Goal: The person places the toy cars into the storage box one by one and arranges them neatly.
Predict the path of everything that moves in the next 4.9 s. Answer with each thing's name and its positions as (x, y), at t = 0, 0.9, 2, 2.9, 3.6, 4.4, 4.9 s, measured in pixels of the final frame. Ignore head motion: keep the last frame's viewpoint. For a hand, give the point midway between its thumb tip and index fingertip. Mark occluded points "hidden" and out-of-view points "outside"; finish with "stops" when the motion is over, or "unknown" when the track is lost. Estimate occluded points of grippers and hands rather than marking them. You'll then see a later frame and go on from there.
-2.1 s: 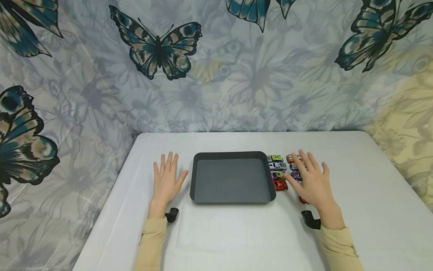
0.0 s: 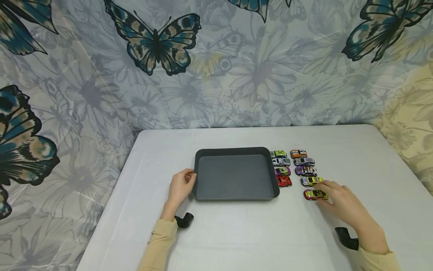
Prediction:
yellow, black and red toy car: (316, 195) (315, 194) (291, 177) (243, 166) (226, 159) (211, 158) (208, 159)
right hand: (322, 196) (323, 196) (294, 178) (250, 168) (233, 162) (218, 160) (215, 160)

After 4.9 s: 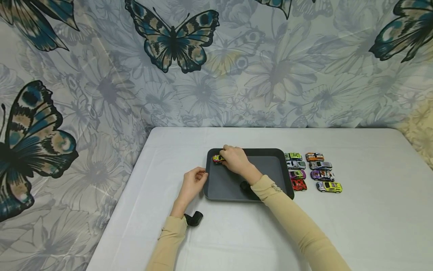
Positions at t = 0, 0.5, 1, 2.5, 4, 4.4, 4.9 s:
right hand: (228, 160) (226, 160) (225, 159) (247, 148) (332, 180) (338, 188) (340, 188)

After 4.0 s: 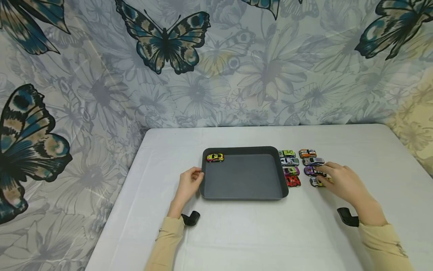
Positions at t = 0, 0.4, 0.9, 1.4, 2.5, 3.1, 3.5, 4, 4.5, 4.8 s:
yellow and white toy car: (321, 181) (321, 181) (323, 182) (323, 182) (307, 167) (275, 157) (257, 155) (239, 158) (227, 160) (222, 163)
right hand: (324, 175) (330, 182) (332, 183) (332, 183) (314, 169) (282, 160) (264, 158) (246, 160) (234, 163) (228, 164)

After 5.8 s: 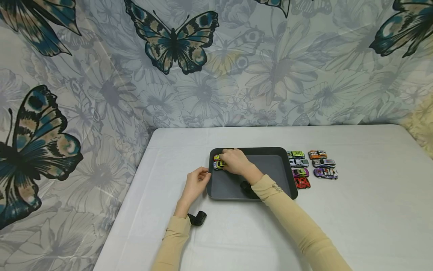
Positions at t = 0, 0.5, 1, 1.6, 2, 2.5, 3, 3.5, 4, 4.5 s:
right hand: (228, 166) (227, 165) (227, 165) (238, 159) (258, 155) (294, 154) (322, 163) (334, 171) (336, 173) (336, 174)

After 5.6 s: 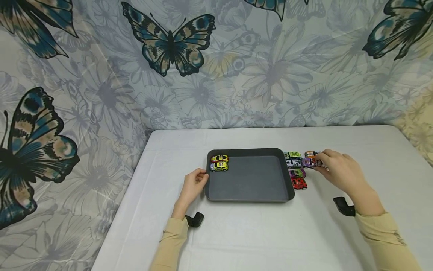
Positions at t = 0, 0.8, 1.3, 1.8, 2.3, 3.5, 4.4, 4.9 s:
purple and white toy car: (313, 162) (277, 154) (256, 156) (240, 161) (230, 166) (219, 173) stops
right hand: (322, 165) (286, 157) (264, 157) (248, 163) (238, 168) (228, 175) (225, 175) (224, 175)

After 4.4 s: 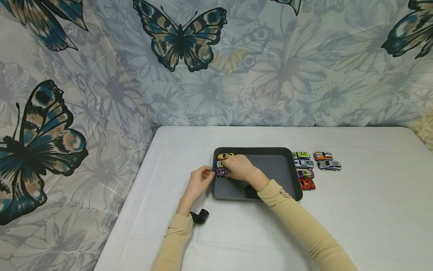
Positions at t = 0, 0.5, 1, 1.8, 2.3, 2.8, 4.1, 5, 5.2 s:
right hand: (232, 173) (231, 173) (232, 171) (281, 153) (313, 156) (335, 161) (340, 165) stops

